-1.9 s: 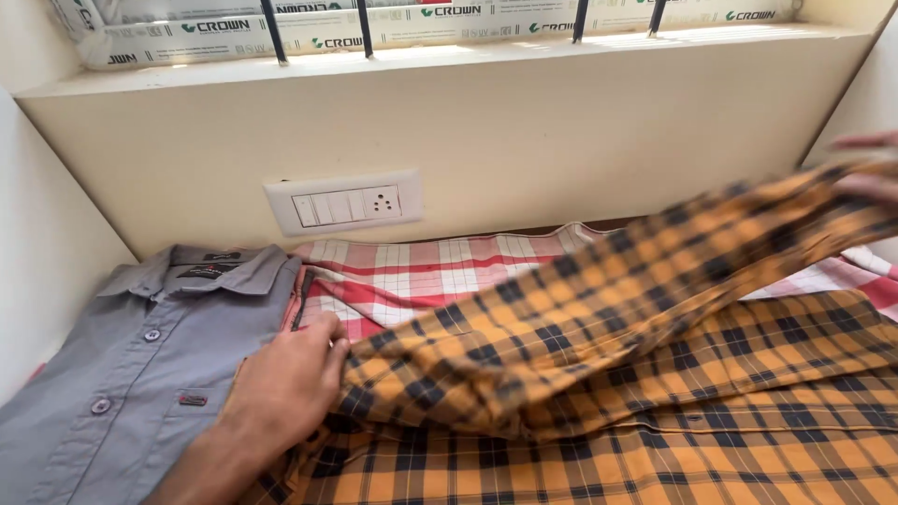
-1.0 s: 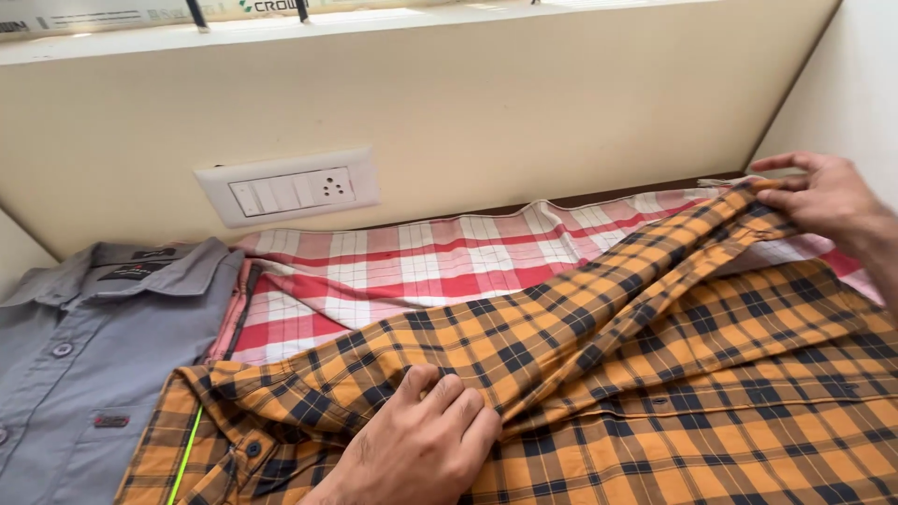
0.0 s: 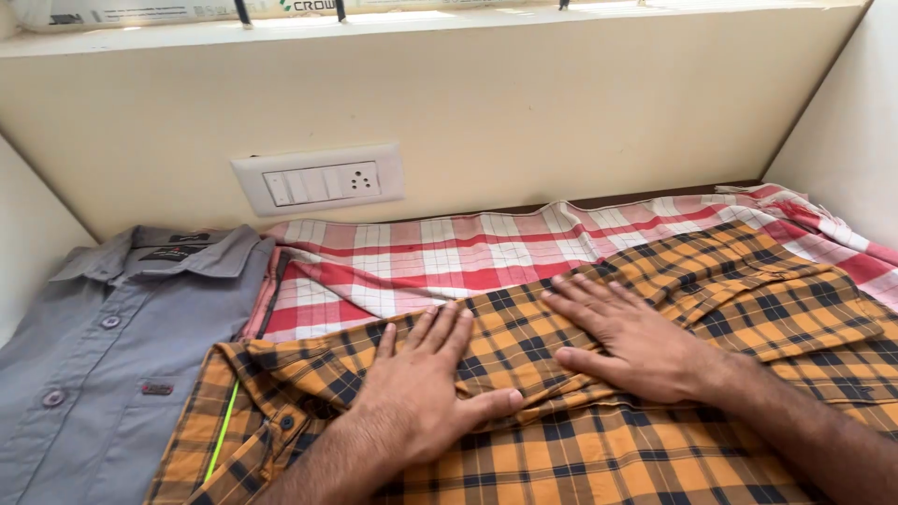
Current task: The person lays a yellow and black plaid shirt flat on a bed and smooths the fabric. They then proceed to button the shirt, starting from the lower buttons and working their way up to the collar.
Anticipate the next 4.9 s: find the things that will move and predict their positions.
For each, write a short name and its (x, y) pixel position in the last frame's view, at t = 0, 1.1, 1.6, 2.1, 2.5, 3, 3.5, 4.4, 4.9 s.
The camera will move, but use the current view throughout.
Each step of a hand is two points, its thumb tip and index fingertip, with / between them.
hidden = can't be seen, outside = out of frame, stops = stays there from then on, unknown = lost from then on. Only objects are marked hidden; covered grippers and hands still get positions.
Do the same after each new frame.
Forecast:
yellow and black plaid shirt: (589, 400) (595, 402) (610, 403) (627, 400) (625, 401) (616, 392) (628, 412) (635, 411) (635, 405)
left hand: (521, 395)/(467, 314) (509, 402)/(426, 312) (508, 390)/(423, 307) (562, 289)/(547, 269) (578, 283)/(558, 268) (557, 274)/(550, 261) (661, 346)/(631, 314) (649, 430)/(632, 351) (543, 471)/(523, 360)
right hand: (565, 357)/(553, 295) (640, 346)/(633, 330) (649, 358)/(647, 349) (655, 356)/(651, 350) (654, 348)/(661, 345) (674, 371)/(685, 362) (652, 283)/(655, 258) (716, 257)/(733, 230) (719, 258)/(743, 232)

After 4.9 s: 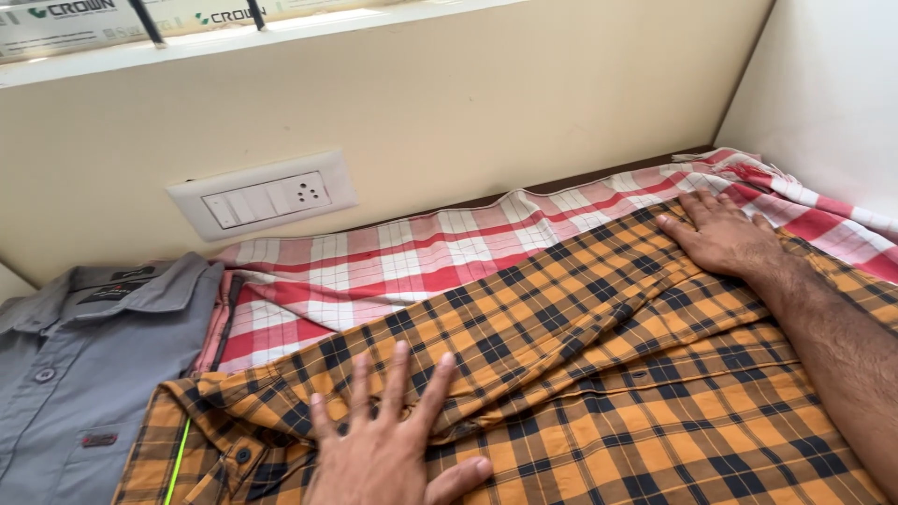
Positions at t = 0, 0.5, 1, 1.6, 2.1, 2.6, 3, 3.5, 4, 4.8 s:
yellow and black plaid shirt: (589, 379) (587, 385) (580, 386) (563, 387) (553, 388) (553, 395) (557, 393) (564, 377) stops
left hand: (494, 459)/(454, 353) (362, 438)/(312, 365) (269, 383)/(262, 358) (239, 391)/(218, 372) (201, 378)/(196, 365) (235, 387)/(216, 384) (239, 394)/(240, 376) (259, 245)/(268, 251) (243, 283)/(233, 280) (242, 280)/(244, 277)
right hand: (661, 223)/(683, 195) (665, 220)/(695, 197) (676, 217)/(704, 193) (725, 176)/(731, 173) (646, 302)/(652, 263) (629, 286)/(637, 275) (616, 274)/(619, 269) (627, 169)/(636, 167) (641, 230)/(641, 197) (704, 198)/(709, 190)

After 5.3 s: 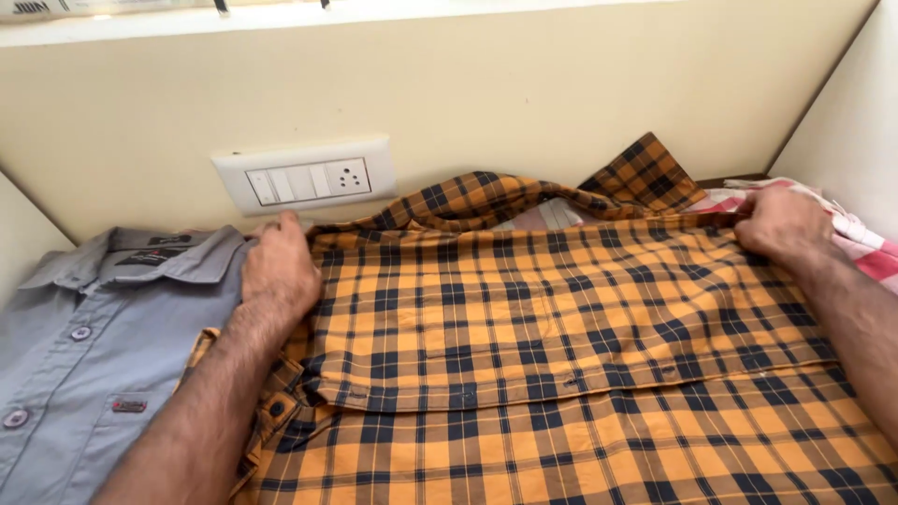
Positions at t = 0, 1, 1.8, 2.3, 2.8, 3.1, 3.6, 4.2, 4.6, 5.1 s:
yellow and black plaid shirt: (582, 372) (536, 382) (511, 388) (513, 388) (512, 388) stops
left hand: (306, 264)/(289, 229) (318, 383)/(326, 360) (342, 391)/(341, 382) (343, 393)/(346, 379) (349, 405)/(343, 395) (351, 408)/(345, 397) (335, 389)/(341, 385) (341, 409)/(348, 391) (340, 401)/(343, 391) (334, 400)/(340, 387)
right hand: (748, 224)/(748, 211) (368, 406)/(369, 387) (373, 409)/(373, 391) (369, 409)/(380, 393) (371, 402)/(384, 387) (372, 401)/(382, 387) (366, 419)/(371, 398) (366, 411)/(375, 397) (360, 413)/(368, 394) (361, 402)/(362, 387)

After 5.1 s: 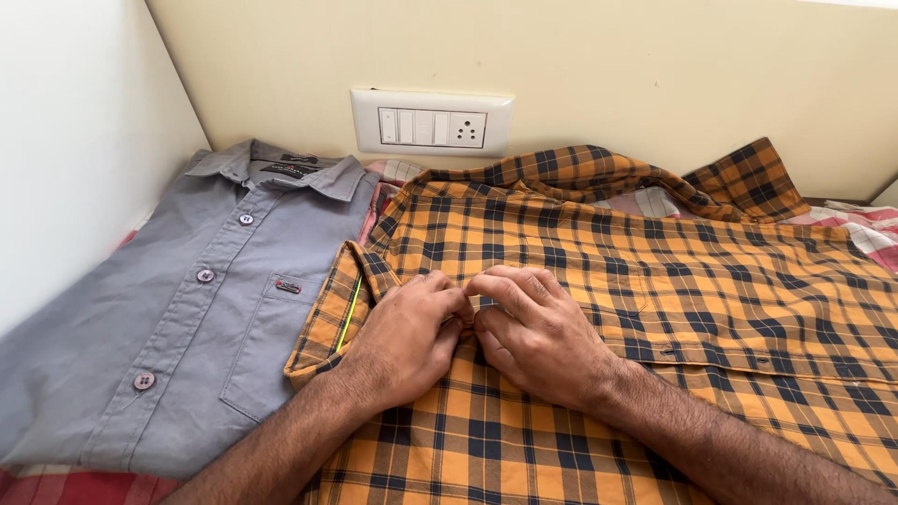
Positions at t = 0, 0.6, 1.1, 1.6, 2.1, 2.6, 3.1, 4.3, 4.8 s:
right hand: (482, 330)/(485, 317) (479, 335)/(490, 326) (482, 335)/(488, 324) (492, 334)/(484, 321) (484, 337)/(483, 323) (484, 336)/(488, 326) (484, 338)/(491, 331) stops

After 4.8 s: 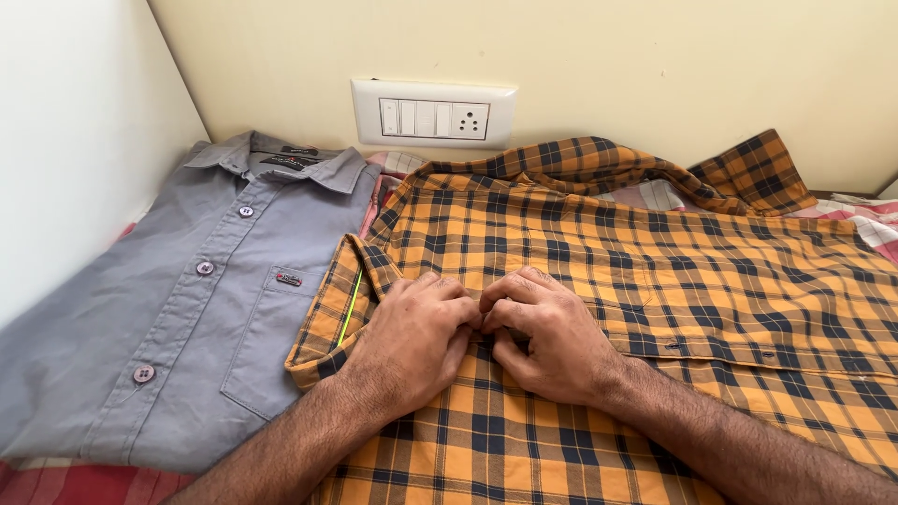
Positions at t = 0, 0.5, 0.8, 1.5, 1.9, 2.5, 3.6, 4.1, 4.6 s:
yellow and black plaid shirt: (624, 342) (627, 345) (627, 347) (630, 345) (624, 343) (628, 341) (678, 347) (665, 341) (661, 341)
left hand: (467, 332)/(471, 322) (462, 335)/(468, 325) (464, 336)/(466, 324) (467, 324)/(464, 316) (477, 337)/(471, 328) (504, 365)/(502, 299) (521, 353)/(510, 282) (568, 336)/(566, 325) (570, 318)/(565, 306)
right hand: (500, 332)/(494, 331) (501, 337)/(489, 335) (498, 340)/(485, 338) (513, 324)/(509, 318) (517, 325)/(513, 323) (627, 319)/(620, 262) (800, 288)/(807, 259) (600, 343)/(602, 331) (590, 352)/(594, 327)

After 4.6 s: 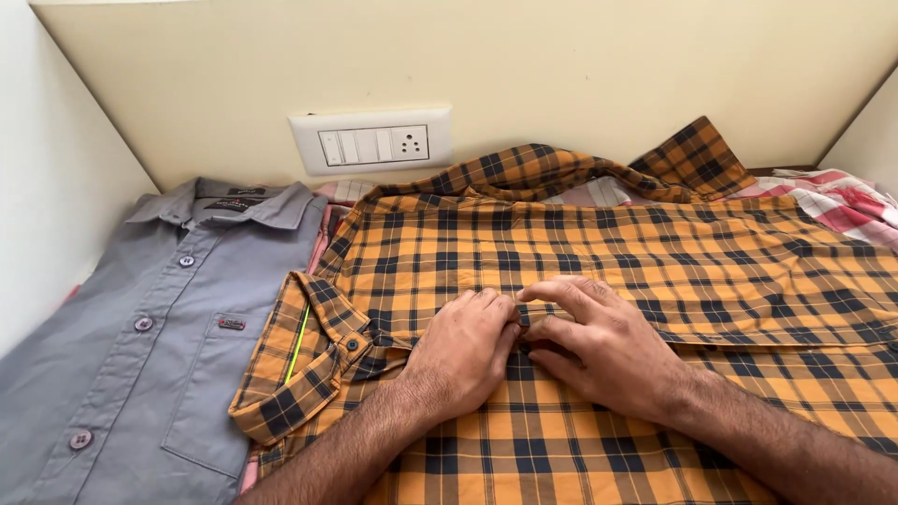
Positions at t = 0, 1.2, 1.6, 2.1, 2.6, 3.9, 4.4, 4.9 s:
left hand: (513, 328)/(509, 317) (520, 330)/(509, 324) (520, 347)/(511, 338) (522, 354)/(518, 343) (527, 356)/(535, 327) (526, 356)/(513, 350) stops
right hand: (535, 359)/(536, 335) (531, 351)/(521, 327) (535, 344)/(542, 337) (542, 351)/(547, 334) (539, 356)/(534, 341) (535, 359)/(540, 350) (535, 358)/(537, 349) (534, 361)/(548, 352)

